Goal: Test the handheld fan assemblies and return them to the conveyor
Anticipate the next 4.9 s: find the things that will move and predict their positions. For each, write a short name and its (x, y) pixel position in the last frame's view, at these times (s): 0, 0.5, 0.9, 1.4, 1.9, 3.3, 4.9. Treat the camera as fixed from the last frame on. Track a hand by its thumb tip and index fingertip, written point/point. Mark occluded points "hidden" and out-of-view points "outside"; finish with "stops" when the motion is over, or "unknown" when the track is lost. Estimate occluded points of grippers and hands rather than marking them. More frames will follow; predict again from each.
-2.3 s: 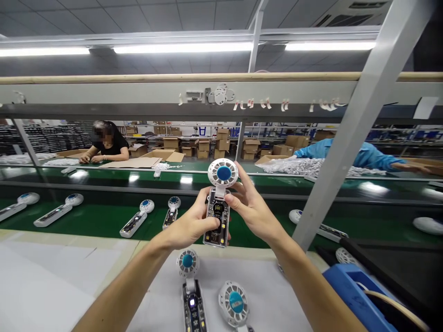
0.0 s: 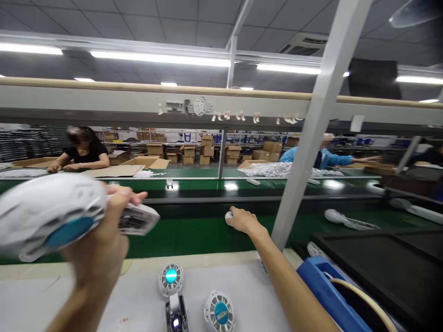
white handheld fan with exposed circuit board: (87, 217) (125, 215) (152, 215) (152, 216) (156, 219) (153, 216) (112, 208)
white handheld fan with exposed circuit board: (240, 222) (231, 226) (219, 232) (194, 201) hidden hidden (187, 222)
right hand: (229, 221)/(231, 214) (234, 237)/(235, 228) (234, 244)/(232, 232) (215, 204)/(213, 207) (226, 190)/(224, 183) (228, 199)/(229, 170) (196, 207)/(200, 204)

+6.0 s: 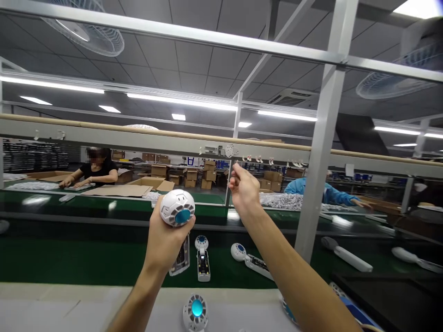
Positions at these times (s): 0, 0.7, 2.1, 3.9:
white handheld fan with exposed circuit board: (179, 231) (168, 235) outside outside
white handheld fan with exposed circuit board: (203, 258) hidden (163, 255) (106, 252)
white handheld fan with exposed circuit board: (252, 262) hidden (235, 225) (186, 197)
left hand: (198, 213)/(184, 200) (192, 213)/(179, 206) (179, 246)/(173, 244) (194, 209)/(183, 185)
right hand: (233, 164)/(234, 170) (180, 268)/(193, 274) (232, 228)/(231, 231) unknown

